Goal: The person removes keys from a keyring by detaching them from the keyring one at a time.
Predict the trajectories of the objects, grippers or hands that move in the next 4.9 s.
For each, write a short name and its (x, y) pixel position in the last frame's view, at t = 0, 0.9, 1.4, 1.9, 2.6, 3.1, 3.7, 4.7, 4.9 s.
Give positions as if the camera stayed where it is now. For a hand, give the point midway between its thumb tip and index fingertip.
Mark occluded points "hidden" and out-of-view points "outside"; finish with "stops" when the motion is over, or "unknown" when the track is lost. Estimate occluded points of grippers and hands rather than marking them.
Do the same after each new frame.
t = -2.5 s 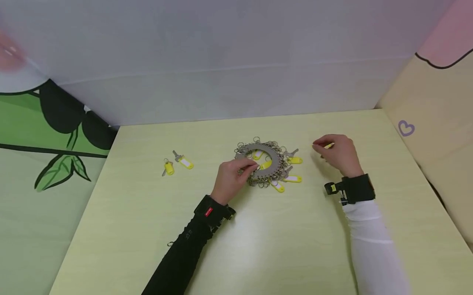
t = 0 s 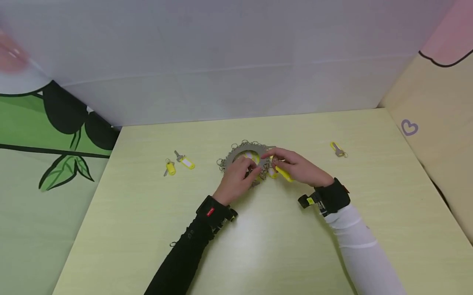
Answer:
key with yellow tag: (281, 172) (276, 168) (278, 165) (274, 167) (267, 167) stops
left hand: (252, 168) (262, 171) (260, 170) (255, 166) (257, 167) (257, 164) stops
right hand: (261, 159) (255, 169) (261, 170) (258, 167) (260, 164) stops

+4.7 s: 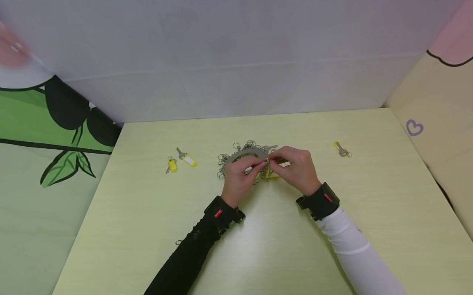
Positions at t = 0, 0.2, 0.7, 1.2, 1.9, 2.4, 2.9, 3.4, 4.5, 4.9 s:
right hand: (263, 159) (263, 160) (260, 163) (259, 159) (261, 159) (262, 160) (262, 160) (259, 160) (254, 163) (253, 157)

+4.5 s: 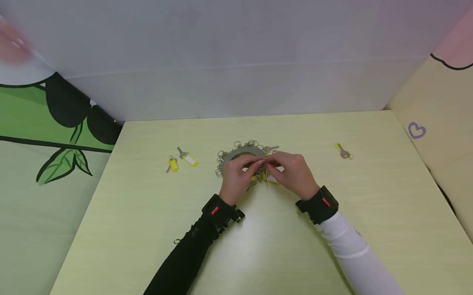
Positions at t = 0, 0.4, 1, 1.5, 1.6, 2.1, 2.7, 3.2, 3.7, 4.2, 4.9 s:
key with yellow tag: (265, 170) (267, 171) (270, 169) (271, 171) (270, 169) (272, 166) (273, 165) (274, 166) (270, 169) stops
right hand: (258, 164) (258, 157) (260, 160) (261, 163) (262, 162) (266, 158) (267, 157) (269, 158) (266, 162) (261, 163) (257, 161)

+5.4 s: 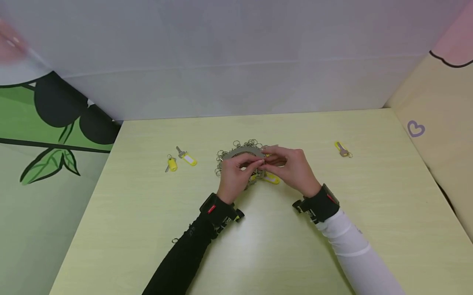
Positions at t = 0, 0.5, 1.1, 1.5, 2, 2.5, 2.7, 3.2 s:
key with yellow tag: (265, 171) (264, 171) (264, 171) (264, 171) (264, 171) (291, 145) (312, 141) (330, 140)
right hand: (254, 161) (255, 160) (255, 161) (256, 160) (256, 163) (283, 138) (305, 134) (287, 148)

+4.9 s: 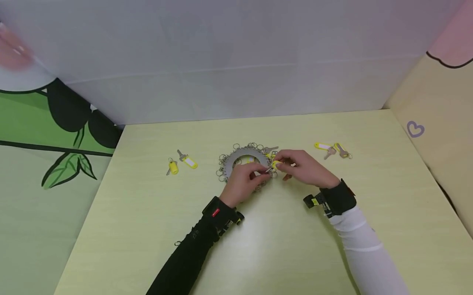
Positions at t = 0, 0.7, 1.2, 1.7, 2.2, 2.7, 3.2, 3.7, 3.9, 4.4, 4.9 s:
key with yellow tag: (277, 165) (278, 170) (274, 170) (276, 170) (273, 172) (271, 172) (271, 173) (271, 173) (270, 171) (268, 166) (267, 170)
left hand: (264, 175) (263, 169) (264, 171) (261, 174) (260, 172) (260, 171) (260, 171) (261, 170) (260, 168) stops
right hand: (267, 166) (262, 171) (266, 169) (268, 169) (262, 175) (262, 168) stops

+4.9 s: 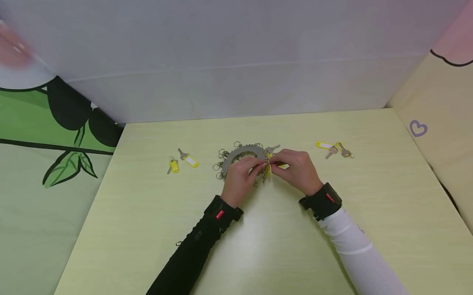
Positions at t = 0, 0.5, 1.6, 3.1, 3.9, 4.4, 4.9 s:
key with yellow tag: (268, 170) (268, 169) (269, 168) (271, 173) (273, 168) (272, 173) (287, 156)
right hand: (264, 164) (263, 165) (259, 162) (261, 167) (260, 165) (259, 168) (281, 149)

